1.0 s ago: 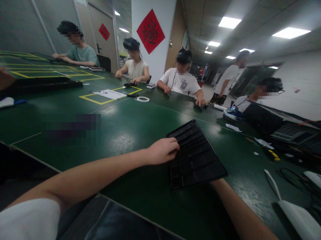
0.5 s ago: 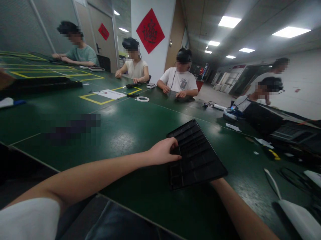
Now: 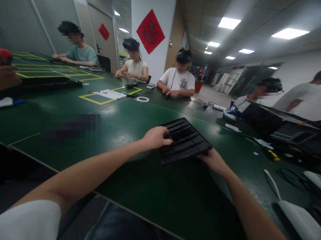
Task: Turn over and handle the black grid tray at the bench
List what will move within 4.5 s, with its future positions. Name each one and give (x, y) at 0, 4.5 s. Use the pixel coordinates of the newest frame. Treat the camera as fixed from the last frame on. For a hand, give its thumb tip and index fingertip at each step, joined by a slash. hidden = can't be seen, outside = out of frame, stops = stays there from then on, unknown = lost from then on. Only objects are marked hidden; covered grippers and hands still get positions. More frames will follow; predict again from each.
black grid tray: (183, 141) (193, 157)
left hand: (171, 142)/(167, 136) (177, 150)/(173, 152)

